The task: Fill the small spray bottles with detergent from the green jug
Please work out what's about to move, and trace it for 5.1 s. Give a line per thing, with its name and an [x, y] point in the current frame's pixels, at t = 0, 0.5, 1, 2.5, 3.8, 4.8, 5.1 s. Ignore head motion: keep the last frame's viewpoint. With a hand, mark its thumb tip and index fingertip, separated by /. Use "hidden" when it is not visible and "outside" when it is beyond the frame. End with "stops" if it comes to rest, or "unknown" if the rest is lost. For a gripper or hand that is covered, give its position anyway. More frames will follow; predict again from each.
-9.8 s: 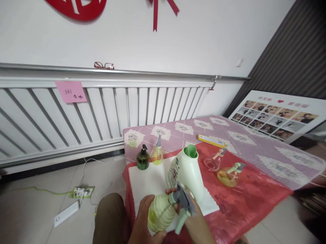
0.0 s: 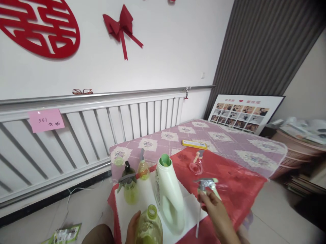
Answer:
round yellow spray bottle: hidden [141, 193] [142, 170] [146, 157] [149, 155] stops
short grey and mint spray head: [208, 186] [182, 193] hidden [181, 194] stops
right hand: [199, 191]/[200, 196] [183, 198]/[181, 198] unknown

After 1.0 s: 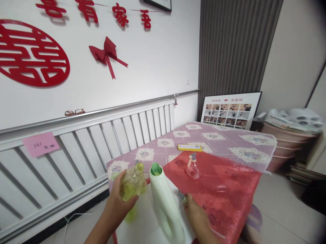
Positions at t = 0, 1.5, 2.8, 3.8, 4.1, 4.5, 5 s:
round yellow spray bottle: [132, 182] [136, 168] [139, 166] [139, 165] stops
left hand: [134, 193]/[125, 171] [132, 174]/[135, 156] [133, 172]/[140, 154] [132, 170]/[139, 153] stops

